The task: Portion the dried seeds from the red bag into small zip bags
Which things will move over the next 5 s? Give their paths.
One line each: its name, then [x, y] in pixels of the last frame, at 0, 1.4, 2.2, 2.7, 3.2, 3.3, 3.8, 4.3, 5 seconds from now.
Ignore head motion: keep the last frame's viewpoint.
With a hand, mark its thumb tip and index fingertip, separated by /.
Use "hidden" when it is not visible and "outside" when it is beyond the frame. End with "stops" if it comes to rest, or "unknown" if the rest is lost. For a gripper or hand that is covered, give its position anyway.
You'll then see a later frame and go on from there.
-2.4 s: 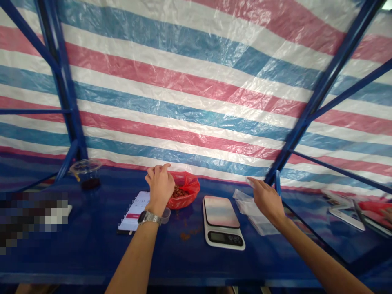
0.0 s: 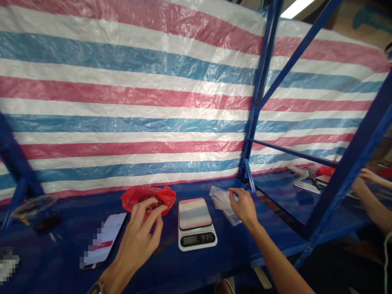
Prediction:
small clear plastic scoop cup: [136, 235] [136, 235] [136, 235] [136, 235] [138, 234] [137, 232] hidden hidden [154, 213]
small clear zip bag: hidden [209, 201] [172, 231] [151, 246] [122, 249] [116, 247] [137, 226] [139, 222] [145, 226]
right hand: [231, 193]/[228, 190] [206, 204]/[207, 188] [173, 228]/[174, 218] [163, 233]/[158, 229] [137, 239]/[134, 228] [135, 236]/[134, 228] [159, 199]/[157, 201] [158, 208]/[153, 208] [154, 217]/[148, 211]

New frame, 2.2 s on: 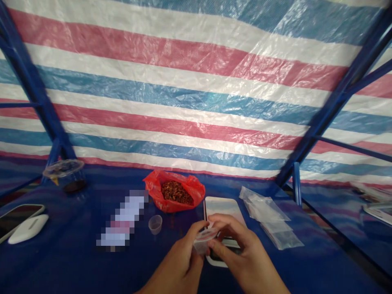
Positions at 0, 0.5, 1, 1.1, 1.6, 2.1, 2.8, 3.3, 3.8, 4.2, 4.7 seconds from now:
small clear plastic scoop cup: [156, 225] [156, 225] [158, 223] [157, 221] hidden hidden [179, 207] [177, 210] [180, 186] [176, 192] [170, 191]
small clear zip bag: [205, 240] [178, 256] [142, 248] [136, 244] [159, 218] [162, 212] [168, 218] [172, 222] [164, 216] [160, 204] [150, 204]
left hand: [205, 250]/[214, 224] [186, 247]/[196, 242] [137, 242]/[158, 237] [135, 240]/[151, 233] [168, 213]/[166, 212] [172, 206]/[173, 205] [179, 222]/[173, 207] [184, 220]/[181, 209] [173, 209]/[170, 209] [167, 201]/[161, 200] [163, 199]/[155, 197]
right hand: [207, 239]/[207, 222] [195, 243]/[188, 234] [157, 231]/[155, 216] [156, 229]/[155, 217] [184, 188]/[181, 190] [181, 198]/[175, 197] [181, 213]/[174, 205] [191, 220]/[161, 214] [186, 191]/[172, 185] [180, 191]/[176, 186] [176, 196]/[170, 192]

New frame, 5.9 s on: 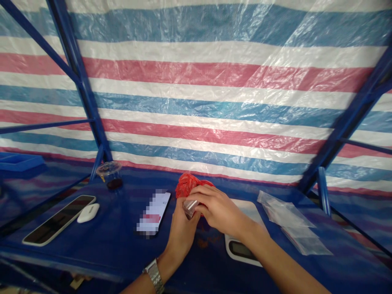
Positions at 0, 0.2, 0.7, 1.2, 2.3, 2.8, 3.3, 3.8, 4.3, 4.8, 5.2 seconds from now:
small clear plastic scoop cup: [192, 205] [193, 196] [206, 192] [205, 193] [203, 197] [193, 203] [208, 190] [203, 194] [199, 197] stops
small clear zip bag: [189, 212] [187, 209] [180, 201] [183, 209] [186, 208] [192, 209] [195, 209] [184, 207] [185, 205] [179, 203] [172, 202]
left hand: [198, 207]/[192, 203] [196, 205]/[189, 202] [184, 200]/[182, 197] [188, 208]/[186, 203] [198, 207]/[190, 203] [203, 205]/[195, 201] [206, 207]/[199, 204] [181, 224]/[185, 203] [197, 209]/[184, 197] [193, 206]/[180, 194] [183, 207]/[174, 191]
right hand: [197, 205]/[183, 204] [201, 197]/[190, 193] [211, 194]/[204, 191] [208, 198]/[204, 196] [207, 199]/[200, 193] [203, 204]/[189, 206] [212, 191]/[203, 190] [208, 198]/[202, 195] [204, 198]/[198, 195] [202, 201]/[194, 195] [202, 195]/[196, 188]

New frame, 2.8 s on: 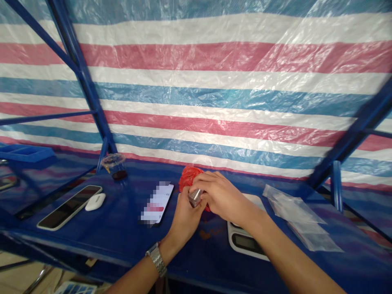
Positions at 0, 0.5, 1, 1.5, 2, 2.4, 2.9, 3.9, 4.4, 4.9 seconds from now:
small clear plastic scoop cup: [195, 195] [211, 182] [206, 187] [202, 190] [200, 190] [201, 193] hidden hidden hidden hidden
small clear zip bag: [194, 202] [197, 201] [187, 199] [188, 197] [182, 195] [174, 194] [236, 206] [251, 212] stops
left hand: [206, 198]/[198, 194] [209, 200]/[202, 196] [184, 216]/[188, 196] [200, 202]/[187, 190] [196, 199]/[183, 186] [185, 199]/[176, 183] [222, 218]/[215, 201] [202, 181]/[203, 182] [214, 195]/[220, 196] [226, 210]/[235, 214]
right hand: [206, 197]/[192, 199] [216, 184]/[206, 183] [211, 191]/[205, 187] [207, 191]/[201, 187] [205, 193]/[197, 188] [206, 188]/[199, 181] [243, 194]/[241, 199] [249, 186]/[243, 186] [272, 190]/[265, 190] [273, 200]/[268, 202]

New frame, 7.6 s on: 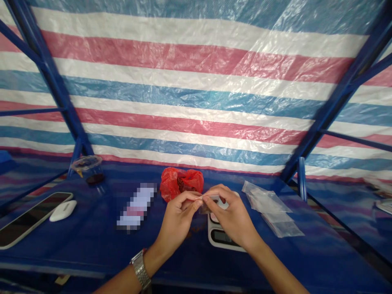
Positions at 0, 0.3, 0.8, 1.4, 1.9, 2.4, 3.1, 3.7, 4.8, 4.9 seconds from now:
small clear zip bag: [203, 207] [203, 211] [200, 203] [227, 168] [215, 182] stops
small clear zip bag: hidden hidden hidden hidden hidden [264, 191] [194, 208] [176, 205] stops
left hand: [203, 200]/[202, 203] [201, 197]/[201, 201] [195, 193]/[198, 196] [187, 192]/[190, 193] [190, 196]/[191, 197] [201, 208]/[203, 211] [187, 196]/[188, 191] [179, 203]/[179, 202] [182, 201]/[178, 191] [184, 203]/[180, 192]
right hand: [204, 196]/[203, 200] [202, 198]/[199, 200] [207, 193]/[205, 197] [229, 168]/[228, 170] [255, 179]/[254, 180] [262, 189]/[263, 181] [189, 195]/[185, 192] [189, 188]/[184, 185] [192, 193]/[182, 191] [193, 194]/[182, 191]

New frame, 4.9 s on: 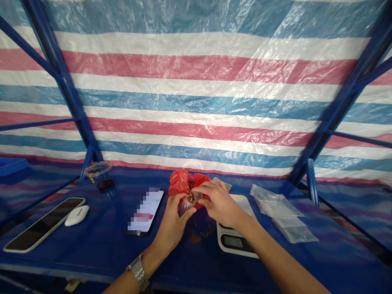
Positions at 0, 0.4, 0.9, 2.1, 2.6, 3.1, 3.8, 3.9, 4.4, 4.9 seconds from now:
small clear plastic scoop cup: [194, 197] [193, 201] [199, 178] [188, 187] [185, 193] [191, 186] [188, 191] [186, 189] [185, 190] [194, 176]
left hand: [193, 207]/[188, 196] [194, 208]/[191, 199] [190, 205]/[187, 198] [186, 204]/[181, 197] [188, 203]/[183, 196] [186, 202]/[181, 197] [184, 201]/[181, 197] [184, 201]/[181, 197] [188, 200]/[184, 193] [188, 200]/[183, 194]
right hand: [202, 198]/[191, 195] [201, 204]/[183, 202] [204, 183]/[192, 177] [191, 191]/[184, 186] [190, 192]/[180, 192] [196, 187]/[189, 184] [191, 194]/[182, 192] [192, 191]/[183, 187] [194, 188]/[182, 189] [197, 178]/[189, 175]

